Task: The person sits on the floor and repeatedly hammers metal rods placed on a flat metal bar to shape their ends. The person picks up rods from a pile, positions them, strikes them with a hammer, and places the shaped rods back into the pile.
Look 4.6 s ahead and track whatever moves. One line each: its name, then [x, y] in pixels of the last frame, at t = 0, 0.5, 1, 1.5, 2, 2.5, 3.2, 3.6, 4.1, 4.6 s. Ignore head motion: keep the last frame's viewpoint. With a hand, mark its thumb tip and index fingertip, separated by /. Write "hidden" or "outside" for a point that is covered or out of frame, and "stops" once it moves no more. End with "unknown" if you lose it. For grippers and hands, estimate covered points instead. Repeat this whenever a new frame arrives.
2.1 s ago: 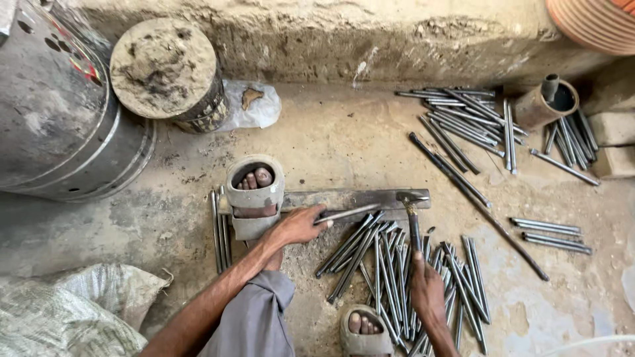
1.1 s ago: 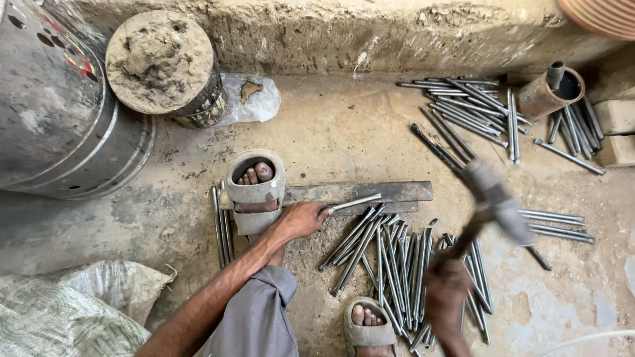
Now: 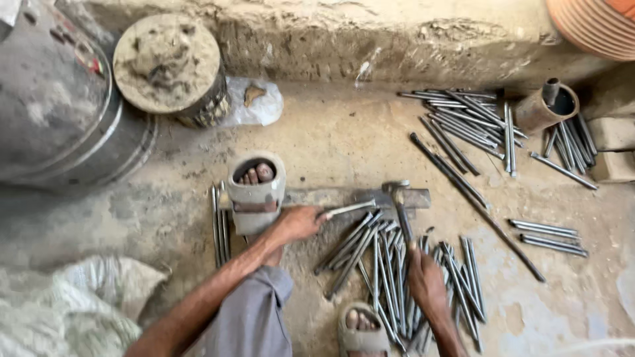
cross-peen hammer: [402, 210] [406, 221] [405, 222] [403, 225] [388, 222] [439, 222] [411, 206] [400, 218] [387, 231] [379, 234]
short steel rod: [346, 209] [347, 209] [349, 196] [345, 208] [343, 208] [345, 210] [345, 209] [345, 209] [354, 203] [344, 214]
left hand: [323, 221]/[320, 223] [327, 217]/[321, 219] [328, 205]/[318, 213] [326, 217]/[322, 215] [327, 217]/[305, 228] [327, 217]/[311, 226] [331, 217]/[307, 227] [331, 216]/[307, 224] [334, 214]/[316, 227] [324, 220]/[308, 231]
right hand: [412, 244]/[408, 263] [417, 259]/[410, 283] [411, 257]/[402, 277] [409, 263]/[398, 274] [400, 259]/[402, 261] [428, 257]/[414, 271] [424, 247]/[416, 270] [411, 253]/[403, 274] [401, 263]/[393, 287] [388, 267]/[386, 269]

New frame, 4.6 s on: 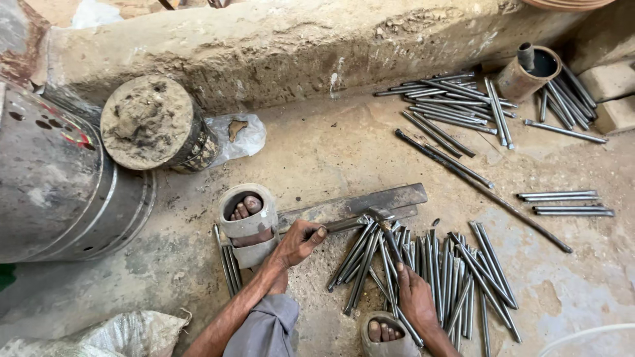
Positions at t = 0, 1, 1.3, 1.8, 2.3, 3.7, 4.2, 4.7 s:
cross-peen hammer: [388, 235] [392, 223] [412, 213] [395, 224] [388, 217] hidden hidden hidden
left hand: [322, 235]/[312, 248] [332, 230]/[310, 251] [334, 231]/[312, 252] [334, 231]/[311, 249] [326, 233]/[308, 249] [181, 223]/[198, 222] [234, 258]/[213, 259] [221, 256]/[206, 266]
right hand: [402, 267]/[403, 269] [409, 258]/[409, 257] [427, 257]/[420, 270] [414, 253]/[410, 263] [405, 248]/[401, 270] unknown

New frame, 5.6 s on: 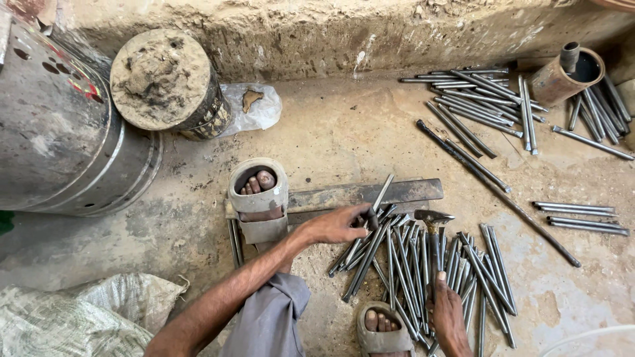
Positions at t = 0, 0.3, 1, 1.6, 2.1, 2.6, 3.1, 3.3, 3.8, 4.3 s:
cross-peen hammer: [436, 237] [432, 237] [421, 231] [404, 211] [421, 207] [436, 210] [453, 208] [441, 195] [417, 208] [417, 217]
short steel rod: [378, 201] [377, 215] [358, 203] stops
left hand: [366, 235]/[374, 231] [354, 233]/[366, 210] [339, 213]/[335, 211] [339, 211]/[324, 217] [339, 210]/[325, 215] [337, 211]/[325, 214] [340, 211]/[321, 220] [339, 213]/[320, 223] [339, 211]/[321, 220] [339, 217]/[333, 207]
right hand: [444, 281]/[432, 301] [440, 281]/[425, 292] [432, 274]/[419, 286] [422, 248]/[413, 266] [428, 241]/[424, 259] [446, 241]/[449, 254] [452, 241]/[437, 254] [453, 243]/[444, 267] [433, 249]/[426, 269] [431, 256]/[424, 280]

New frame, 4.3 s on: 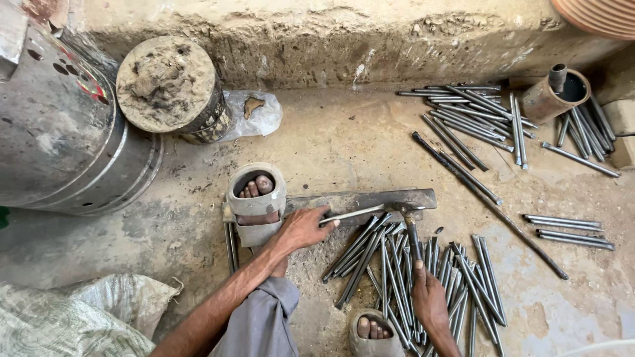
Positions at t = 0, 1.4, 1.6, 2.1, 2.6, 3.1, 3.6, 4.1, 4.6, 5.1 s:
cross-peen hammer: [411, 227] [467, 213] [399, 231] [398, 219] [396, 217] [390, 219] [395, 230] [385, 228] [404, 230] [391, 216]
short steel rod: [352, 213] [354, 212] [349, 210] [349, 209] [348, 209] [348, 208] [357, 197] [351, 210] [348, 208] [345, 209]
left hand: [334, 225]/[328, 215] [334, 220]/[328, 216] [332, 221]/[327, 220] [333, 217]/[325, 218] [334, 217]/[324, 218] [334, 218]/[319, 220] [336, 212]/[328, 214] [333, 219]/[328, 220] [335, 218]/[316, 222] [335, 218]/[315, 224]
right hand: [423, 266]/[416, 290] [450, 267]/[433, 274] [413, 264]/[407, 278] [413, 253]/[404, 271] [412, 247]/[406, 258] [407, 254]/[404, 264] [410, 265]/[406, 278] [400, 266]/[394, 271] [414, 270]/[404, 277] [408, 251]/[404, 258]

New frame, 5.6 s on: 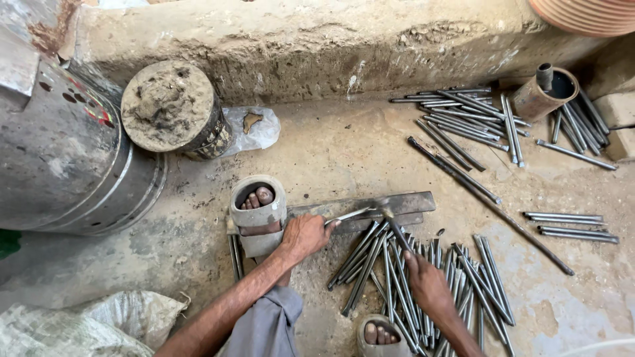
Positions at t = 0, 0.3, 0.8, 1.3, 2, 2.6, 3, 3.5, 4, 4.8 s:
cross-peen hammer: [392, 224] [433, 207] [404, 226] [398, 229] [396, 234] [466, 248] [400, 234] [439, 200] [406, 224] [404, 224]
short steel rod: [344, 216] [349, 215] [354, 207] [349, 223] [334, 226] [373, 236] [351, 218] stops
left hand: [337, 226]/[318, 231] [335, 228]/[316, 234] [336, 223]/[320, 229] [331, 233]/[328, 235] [322, 234]/[320, 225] [361, 248]/[357, 249] [336, 232]/[322, 240] stops
right hand: [417, 253]/[414, 267] [438, 258]/[429, 273] [421, 263]/[413, 285] [413, 266]/[404, 276] [409, 268]/[408, 271] [473, 290]/[456, 307] [416, 273]/[411, 284] [446, 258]/[436, 269] [420, 261]/[413, 274] [421, 267]/[416, 281]

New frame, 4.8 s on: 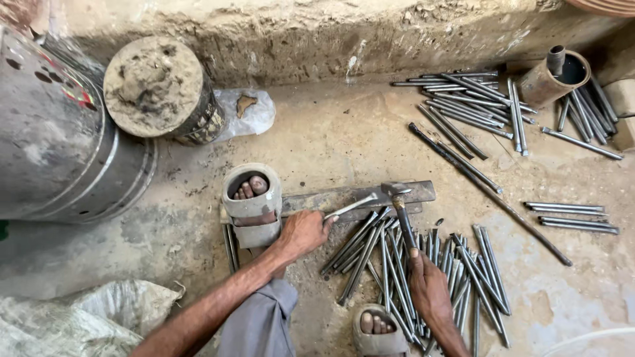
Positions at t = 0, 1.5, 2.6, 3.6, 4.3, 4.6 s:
cross-peen hammer: [402, 212] [388, 201] [411, 214] [413, 210] [388, 210] [381, 217]
short steel rod: [350, 206] [345, 203] [354, 214] [345, 206] [344, 205] [337, 210]
right hand: [418, 256]/[412, 269] [410, 238]/[403, 244] [421, 249]/[414, 263] [421, 259]/[408, 274] [409, 247]/[404, 265] [403, 253]/[395, 263]

